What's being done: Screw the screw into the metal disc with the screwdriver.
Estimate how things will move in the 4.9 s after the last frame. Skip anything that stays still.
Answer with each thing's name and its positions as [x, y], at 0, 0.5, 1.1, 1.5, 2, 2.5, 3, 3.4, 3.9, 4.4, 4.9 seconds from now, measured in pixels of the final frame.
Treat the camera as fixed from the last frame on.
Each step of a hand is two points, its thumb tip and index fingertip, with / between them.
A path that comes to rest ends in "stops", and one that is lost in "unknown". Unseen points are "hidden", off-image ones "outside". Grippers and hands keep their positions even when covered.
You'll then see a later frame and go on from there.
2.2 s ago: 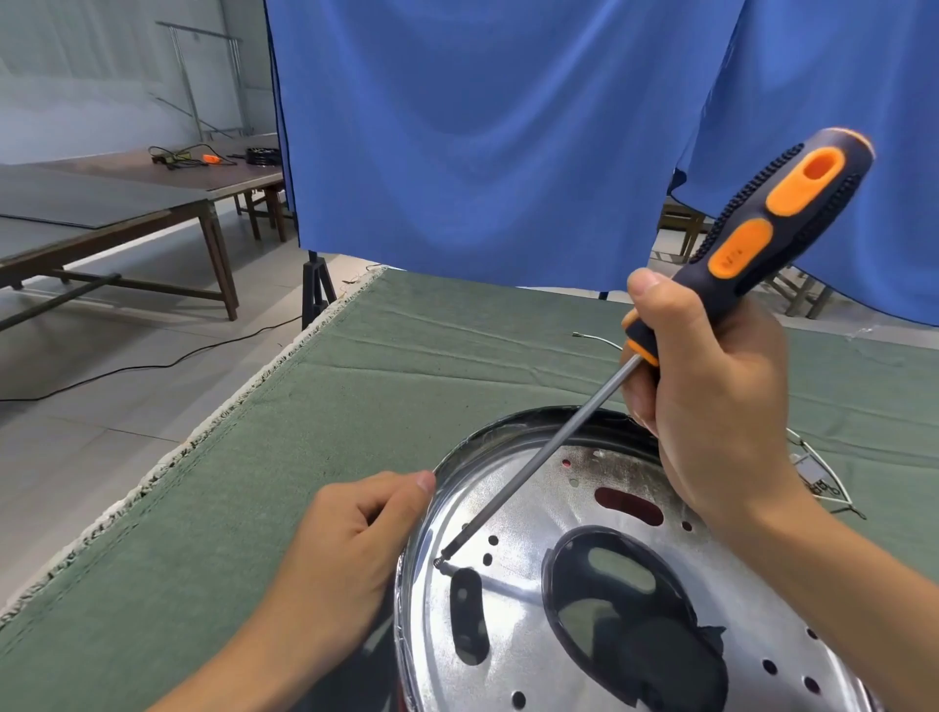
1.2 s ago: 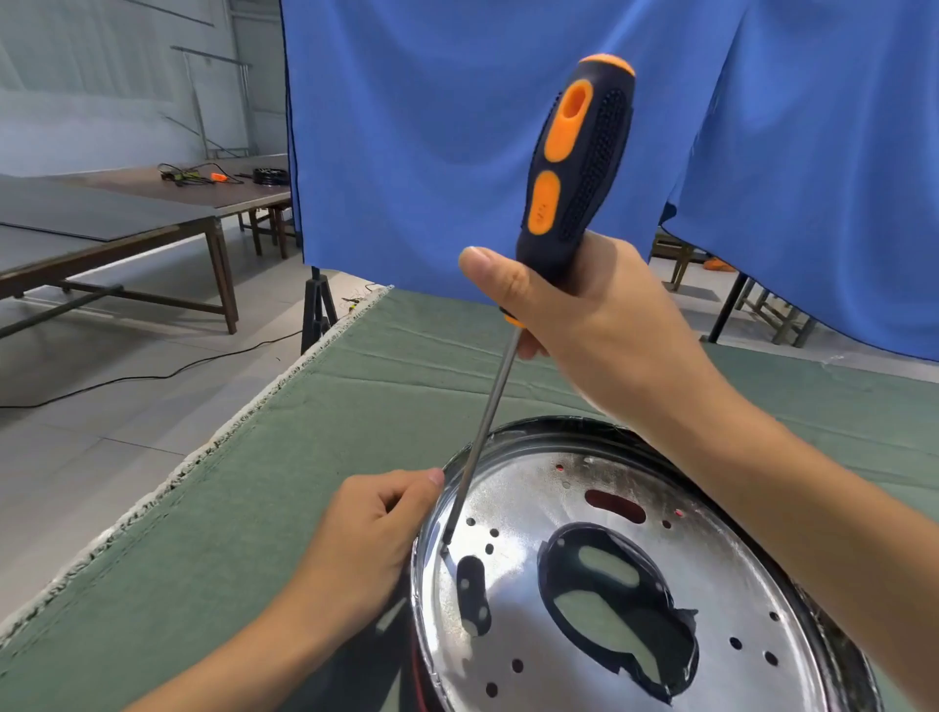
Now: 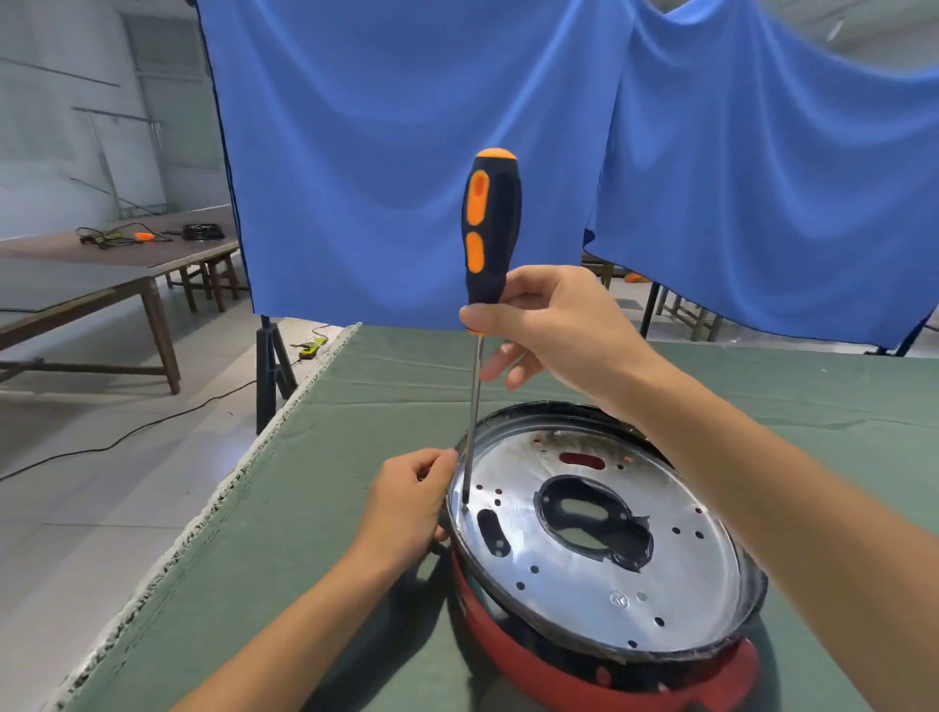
black and orange screwdriver: [483, 308] [502, 314] [514, 317] [511, 318] [510, 321] [525, 331] [506, 325] [488, 327] [493, 332] [510, 334] [512, 335]
metal disc on red cooker base: [599, 543] [606, 541] [608, 541] [613, 554] [612, 553] [612, 547] [609, 540] [609, 539] [609, 543] [613, 551] [615, 556]
small dark screw: [465, 508] [481, 509] [480, 505] [477, 511] [473, 513] [473, 515] [475, 518] [478, 517] stops
left hand: [451, 449]/[442, 497] [457, 451]/[462, 490] [454, 473]/[497, 458] [454, 475]/[502, 464] [453, 479]/[486, 475] [455, 477]/[491, 472] [454, 476]/[492, 473] [452, 479]/[498, 472] [456, 483]/[501, 466] [457, 484]/[487, 450] [454, 486]/[507, 455]
right hand: [462, 315]/[470, 311] [462, 286]/[476, 317] [494, 295]/[510, 297] [466, 298]/[511, 286] [467, 304]/[520, 316] [508, 226]/[528, 229] [503, 176]/[497, 190] [461, 197]/[487, 215] [465, 211]/[481, 220] [475, 231]/[503, 234] [469, 223]/[512, 231]

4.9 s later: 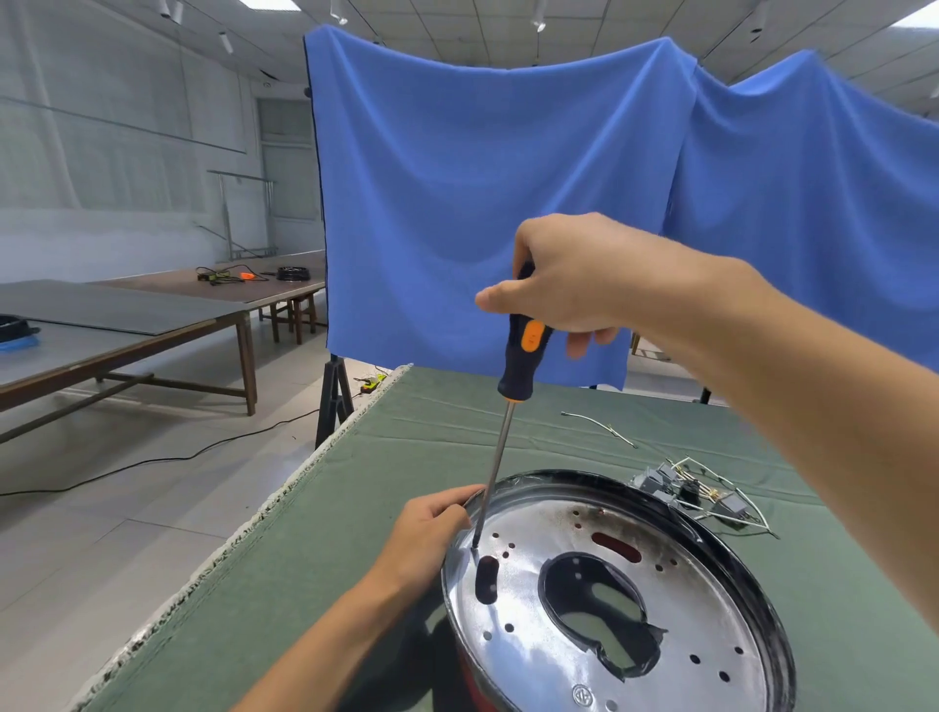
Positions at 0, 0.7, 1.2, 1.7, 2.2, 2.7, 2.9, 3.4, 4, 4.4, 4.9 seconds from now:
black and orange screwdriver: [516, 386] [513, 391] [507, 388] [515, 394] [520, 397] [518, 402] [511, 401] [528, 400] [530, 399] [547, 405] [539, 403]
right hand: [484, 289]/[522, 297] [479, 293]/[529, 296] [472, 303]/[516, 298] [487, 307]/[530, 308] [483, 317]/[534, 304] [496, 317]/[518, 311] [490, 329]/[506, 319] [511, 310]/[558, 321] [514, 315]/[555, 311] [536, 313]/[597, 321] [517, 329]/[569, 325]

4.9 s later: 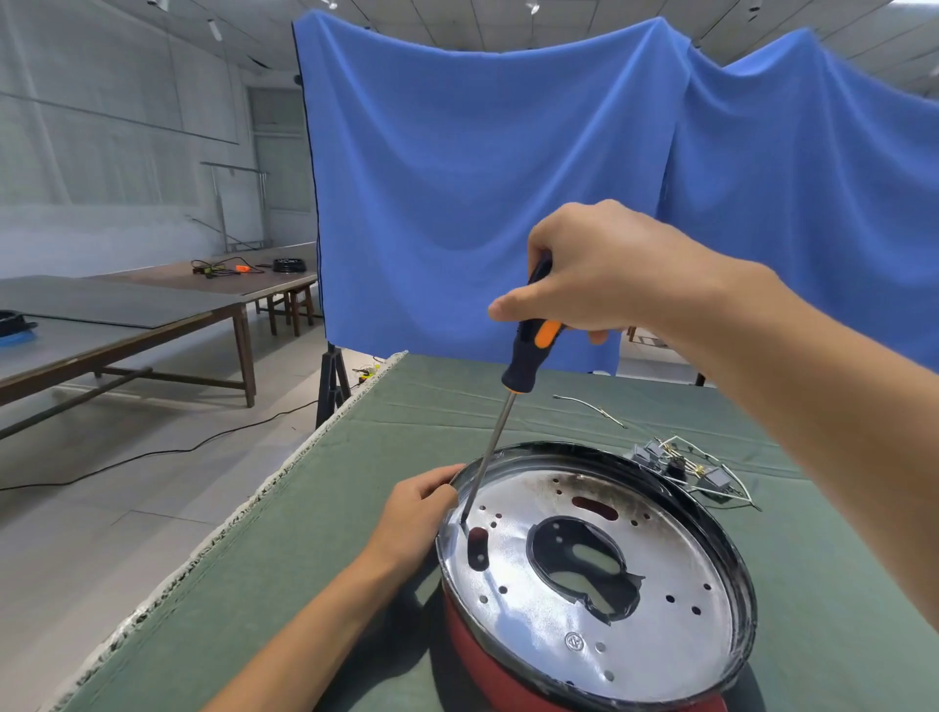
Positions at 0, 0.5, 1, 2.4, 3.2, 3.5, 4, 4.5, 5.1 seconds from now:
black and orange screwdriver: [519, 377] [573, 360] [635, 441] [631, 446] [607, 436] [626, 434] [648, 389] [596, 401] [590, 425]
metal disc on red cooker base: [593, 580] [592, 573] [576, 559] [471, 414] [477, 425] [484, 424] [504, 447] [565, 563] [600, 600]
left hand: [452, 497]/[490, 471] [455, 513]/[445, 515] [463, 486]/[472, 486] [435, 429]/[430, 453] [451, 425]/[439, 454] [448, 432]/[437, 454] [407, 445]/[416, 461] [469, 452]/[478, 480] [504, 483]/[486, 500]
right hand: [497, 307]/[547, 302] [587, 332]/[614, 316] [653, 468]/[666, 471] [625, 466]/[623, 477] [619, 458]/[605, 454] [613, 455]/[613, 468] [625, 416]/[633, 431] [571, 445]/[594, 447] [553, 457]/[584, 468]

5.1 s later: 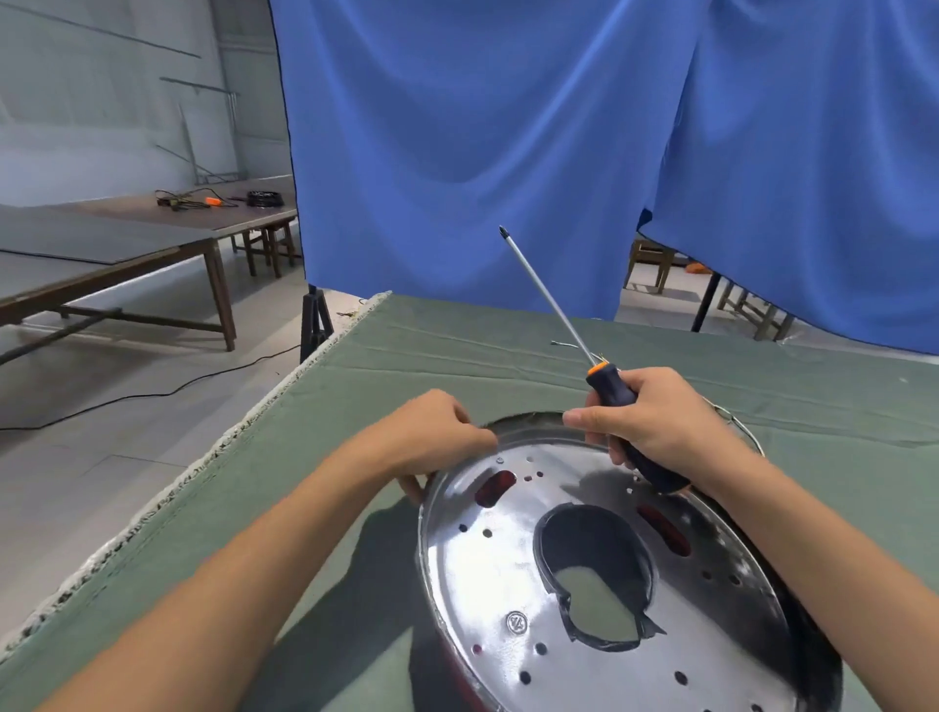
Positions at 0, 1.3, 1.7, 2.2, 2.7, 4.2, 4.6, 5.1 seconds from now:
black and orange screwdriver: [603, 376] [610, 372] [591, 360] [621, 393] [612, 381] [615, 330] [611, 393] [617, 404]
metal disc on red cooker base: [609, 577] [637, 534] [644, 551] [661, 582] stops
small dark screw: hidden hidden hidden hidden hidden [564, 347] [437, 302] [444, 313]
left hand: [498, 440]/[477, 458] [500, 447]/[503, 447] [505, 448]/[525, 459] [545, 431]/[580, 449] [561, 412]/[580, 409] [564, 348]/[571, 349] [436, 305]/[442, 304] [443, 311]/[449, 309]
right hand: [557, 412]/[593, 426] [565, 413]/[592, 423] [555, 399]/[587, 419] [586, 429]/[611, 445] [568, 412]/[595, 428] [559, 346]/[568, 365] [584, 404]/[620, 420] [594, 415]/[630, 436]

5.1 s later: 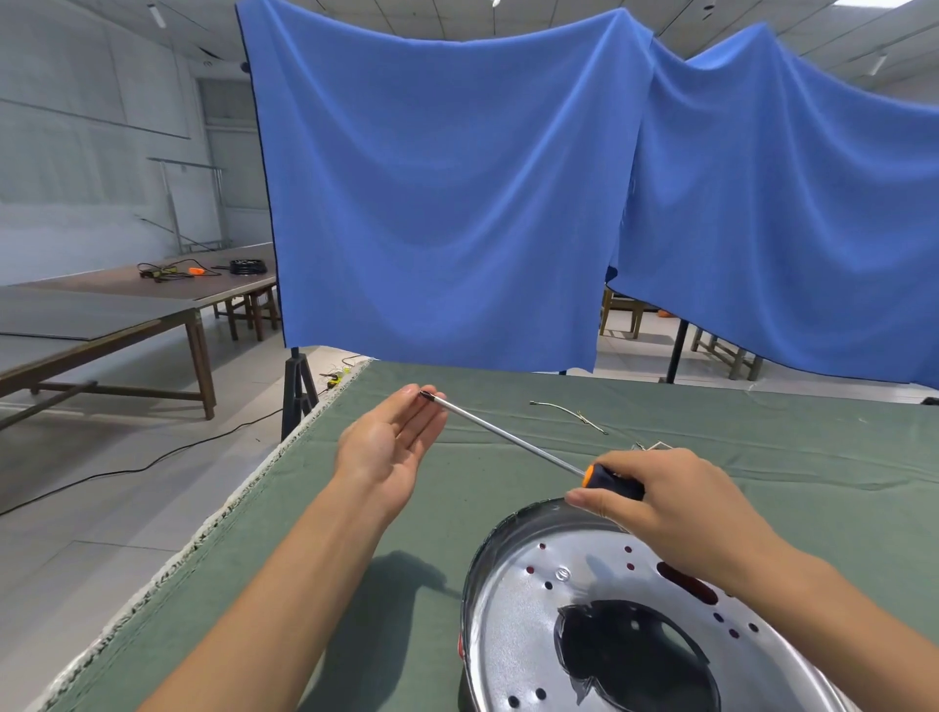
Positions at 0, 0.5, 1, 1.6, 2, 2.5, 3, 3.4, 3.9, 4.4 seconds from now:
black and orange screwdriver: [588, 476] [599, 472] [593, 473] [594, 480] [602, 491] [590, 450] [641, 391] [676, 365] [682, 375] [702, 388]
metal disc on red cooker base: [638, 639] [638, 639] [638, 639] [638, 639] [638, 639] [638, 639] [638, 639] [638, 639] [646, 652] [658, 636]
small dark screw: [423, 392] [427, 402] [423, 408] [414, 404] [426, 406] [426, 383] [466, 432] [522, 450] [530, 439] [525, 435]
left hand: [422, 390]/[427, 389] [429, 400]/[433, 399] [425, 407]/[434, 405] [416, 399]/[422, 398] [429, 400]/[436, 404] [497, 405]/[509, 408] [537, 404]/[556, 411] [510, 475]/[518, 480] [524, 544]/[535, 568] [545, 543]/[537, 534]
right hand: [568, 488]/[604, 506] [574, 484]/[613, 494] [569, 479]/[592, 479] [561, 492]/[614, 508] [571, 488]/[601, 533] [676, 447]/[619, 444] [651, 371]/[649, 357] [669, 326]/[668, 341] [684, 343]/[677, 362] [706, 355]/[699, 377]

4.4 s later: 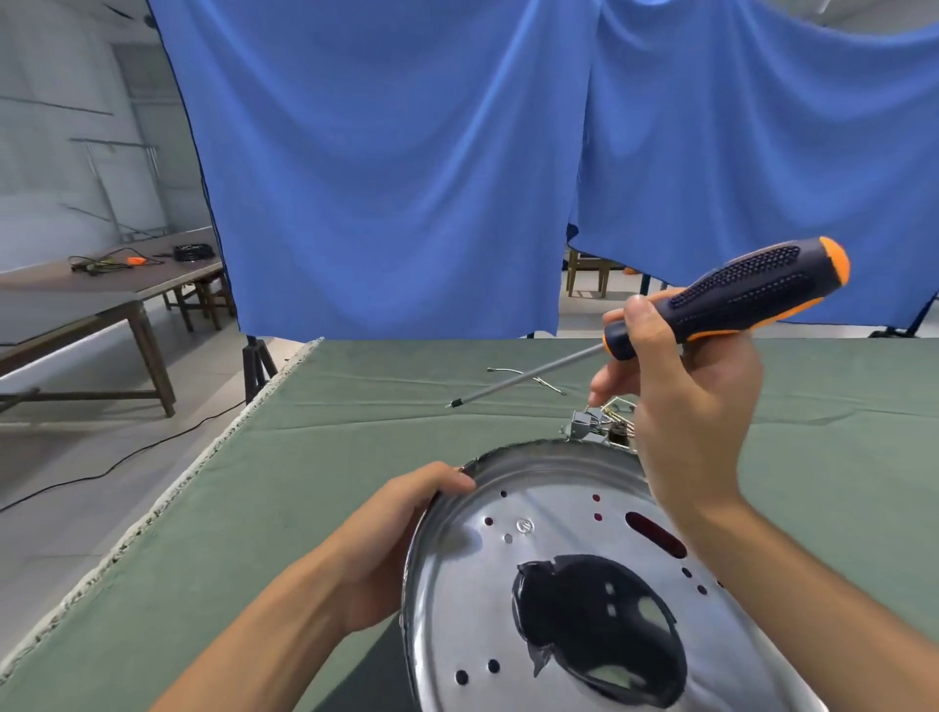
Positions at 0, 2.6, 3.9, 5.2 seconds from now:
black and orange screwdriver: [634, 336] [638, 300] [607, 309] [463, 305]
metal disc on red cooker base: [594, 605] [582, 592] [517, 538] [549, 567]
small dark screw: [450, 405] [418, 371] [413, 412] [411, 486]
left hand: [479, 518]/[473, 508] [428, 424]/[444, 410] [378, 423]/[389, 448] [419, 485]/[405, 495]
right hand: [637, 299]/[630, 324] [649, 257]/[639, 278] [612, 262]/[598, 285] [441, 285]/[442, 284]

